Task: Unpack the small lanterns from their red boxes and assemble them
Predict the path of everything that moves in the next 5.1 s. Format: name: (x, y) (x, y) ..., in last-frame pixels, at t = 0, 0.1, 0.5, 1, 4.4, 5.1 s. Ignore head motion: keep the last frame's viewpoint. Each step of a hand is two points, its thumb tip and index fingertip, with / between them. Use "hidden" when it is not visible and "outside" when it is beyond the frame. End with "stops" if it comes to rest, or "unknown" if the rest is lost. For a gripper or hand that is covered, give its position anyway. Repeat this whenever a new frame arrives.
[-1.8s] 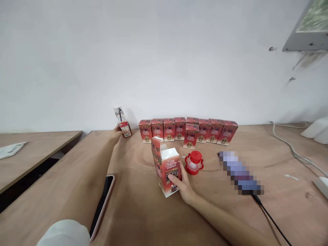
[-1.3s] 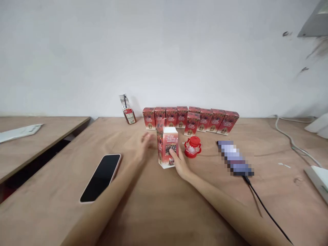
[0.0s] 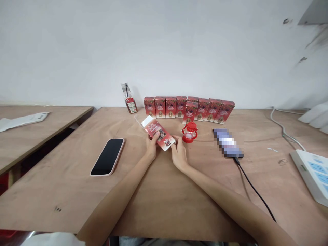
red lantern box: (160, 135) (160, 135) (151, 132) (153, 134) (104, 120) (104, 120)
small red lantern: (190, 133) (190, 133) (190, 133) (190, 133) (187, 132) (167, 139)
left hand: (159, 132)/(157, 130) (159, 132)/(156, 130) (148, 128)/(151, 128) (148, 127)/(156, 128) (132, 125)/(130, 122) (163, 140)/(160, 139)
right hand: (173, 144)/(172, 138) (173, 145)/(171, 139) (171, 141)/(172, 142) (164, 147)/(163, 140) (183, 137)/(184, 128) (181, 141)/(181, 144)

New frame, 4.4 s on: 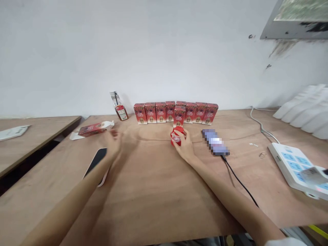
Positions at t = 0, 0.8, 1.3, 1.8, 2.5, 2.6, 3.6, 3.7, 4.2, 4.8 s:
small red lantern: (178, 135) (159, 143) (157, 149) (142, 143) (153, 152) (153, 153) (155, 150) stops
small white battery cover: hidden hidden hidden (138, 142) hidden hidden (157, 149) (158, 150) hidden hidden
left hand: (123, 132)/(120, 130) (154, 144)/(152, 144) (150, 143)/(149, 148) (148, 142)/(136, 137) (158, 153)/(160, 147) (159, 154)/(161, 148) (157, 154)/(154, 144) stops
right hand: (174, 140)/(174, 131) (172, 144)/(172, 147) (170, 141)/(172, 148) (185, 135)/(184, 142) (162, 157)/(160, 154) (160, 158)/(157, 158) (177, 132)/(177, 133) (174, 135)/(173, 134) (159, 153)/(156, 152) (161, 154)/(159, 156)

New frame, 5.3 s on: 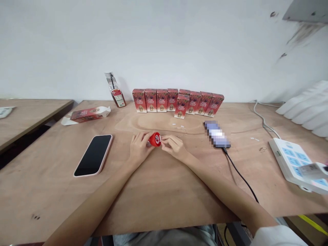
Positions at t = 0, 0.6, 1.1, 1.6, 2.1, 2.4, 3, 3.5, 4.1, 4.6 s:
small red lantern: (155, 140) (149, 137) (150, 138) (150, 138) (151, 139) (152, 139) (157, 141) (157, 142) (157, 142) (159, 135)
small white battery cover: (160, 139) (166, 132) (166, 132) (166, 133) (170, 132) (173, 132) (179, 132) stops
left hand: (156, 141)/(153, 133) (152, 140)/(148, 132) (153, 141)/(150, 132) (154, 141)/(149, 132) (155, 141)/(151, 133) (155, 142)/(151, 133) (159, 144)/(157, 134) (159, 145)/(157, 135) (159, 145)/(157, 135) (164, 131)/(164, 131)
right hand: (164, 142)/(163, 145) (178, 139)/(176, 125) (186, 127)/(191, 123) (166, 132)/(167, 127) (176, 131)/(177, 126) (174, 129)/(177, 124) (162, 142)/(159, 142) (163, 143)/(160, 143) (162, 144)/(159, 143) (171, 132)/(172, 134)

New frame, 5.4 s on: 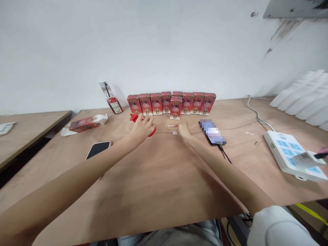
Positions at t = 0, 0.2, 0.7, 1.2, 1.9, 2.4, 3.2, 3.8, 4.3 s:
small red lantern: (144, 125) (143, 123) (156, 115) (157, 120) stops
red lantern box: (176, 108) (176, 108) (176, 108) (176, 108) (176, 108) (176, 108) (177, 106) (167, 129) (152, 140)
left hand: (150, 126)/(153, 131) (152, 127)/(156, 131) (168, 124)/(173, 120) (167, 138)/(173, 133) (177, 148)/(172, 135) (181, 139)/(177, 127) (171, 138)/(168, 131) (159, 144)/(155, 135) (142, 141)/(143, 139)
right hand: (177, 125)/(175, 128) (172, 129)/(174, 132) (180, 131)/(180, 132) (170, 130)/(169, 130) (180, 133)/(180, 127) (183, 131)/(183, 117) (173, 113)/(177, 106) (183, 125)/(180, 120) (173, 134)/(166, 132)

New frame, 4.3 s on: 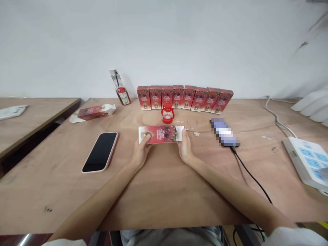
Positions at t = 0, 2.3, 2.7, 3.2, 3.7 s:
red lantern box: (160, 135) hidden (132, 148) (129, 144) (140, 165)
small black lantern: hidden (168, 130) (175, 131) stops
right hand: (183, 130)/(175, 127) (181, 118)/(182, 123) (174, 117)/(177, 120) (149, 158)/(155, 144) (169, 166)/(166, 163)

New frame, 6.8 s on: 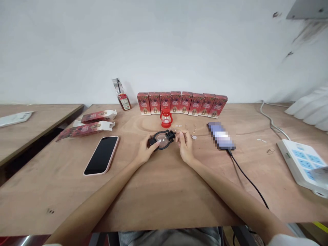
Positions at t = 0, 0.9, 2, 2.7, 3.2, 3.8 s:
small black lantern: (162, 139) (163, 139) (161, 142) (153, 135) (145, 139) (157, 145)
left hand: (160, 142)/(159, 137) (163, 145)/(157, 140) (155, 138)/(155, 140) (146, 135)/(146, 139) (153, 140)/(143, 133) (160, 147)/(158, 137)
right hand: (181, 133)/(178, 135) (172, 142)/(172, 144) (175, 136)/(179, 138) (194, 120)/(195, 122) (187, 131)/(189, 130) (162, 146)/(161, 145)

